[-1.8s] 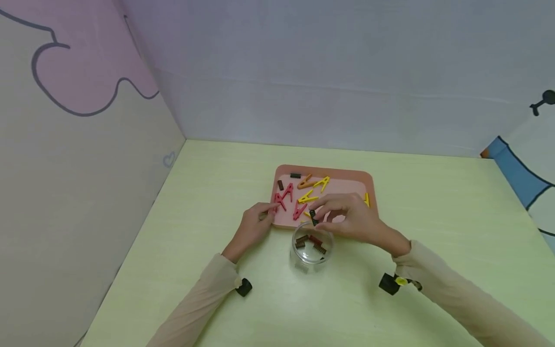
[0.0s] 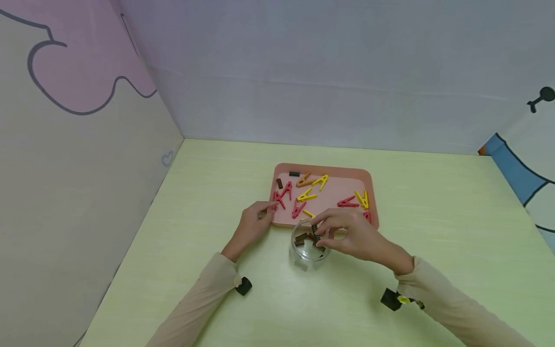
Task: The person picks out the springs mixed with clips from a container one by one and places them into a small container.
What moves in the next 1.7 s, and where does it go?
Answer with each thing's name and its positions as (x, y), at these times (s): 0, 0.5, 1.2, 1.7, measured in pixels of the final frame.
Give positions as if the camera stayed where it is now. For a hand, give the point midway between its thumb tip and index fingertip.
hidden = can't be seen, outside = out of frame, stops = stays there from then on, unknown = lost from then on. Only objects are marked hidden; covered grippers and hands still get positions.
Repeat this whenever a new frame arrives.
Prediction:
small black spring: (315, 231) (314, 236) (302, 252) (302, 252)
right hand: (315, 243) (313, 241) (314, 228) (312, 216)

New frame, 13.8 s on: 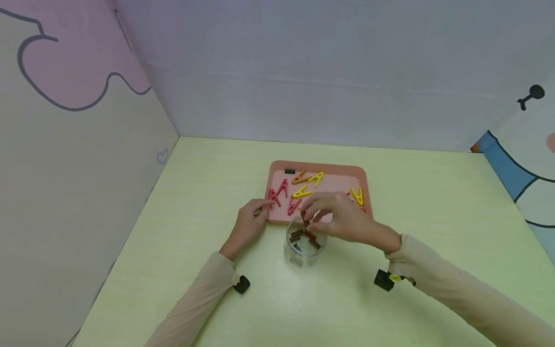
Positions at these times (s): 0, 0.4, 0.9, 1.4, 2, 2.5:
small brown spring: (304, 219) (305, 223) (306, 230) (303, 231) (298, 232) (298, 232)
right hand: (304, 226) (304, 231) (304, 234) (305, 231) (303, 212) (300, 196)

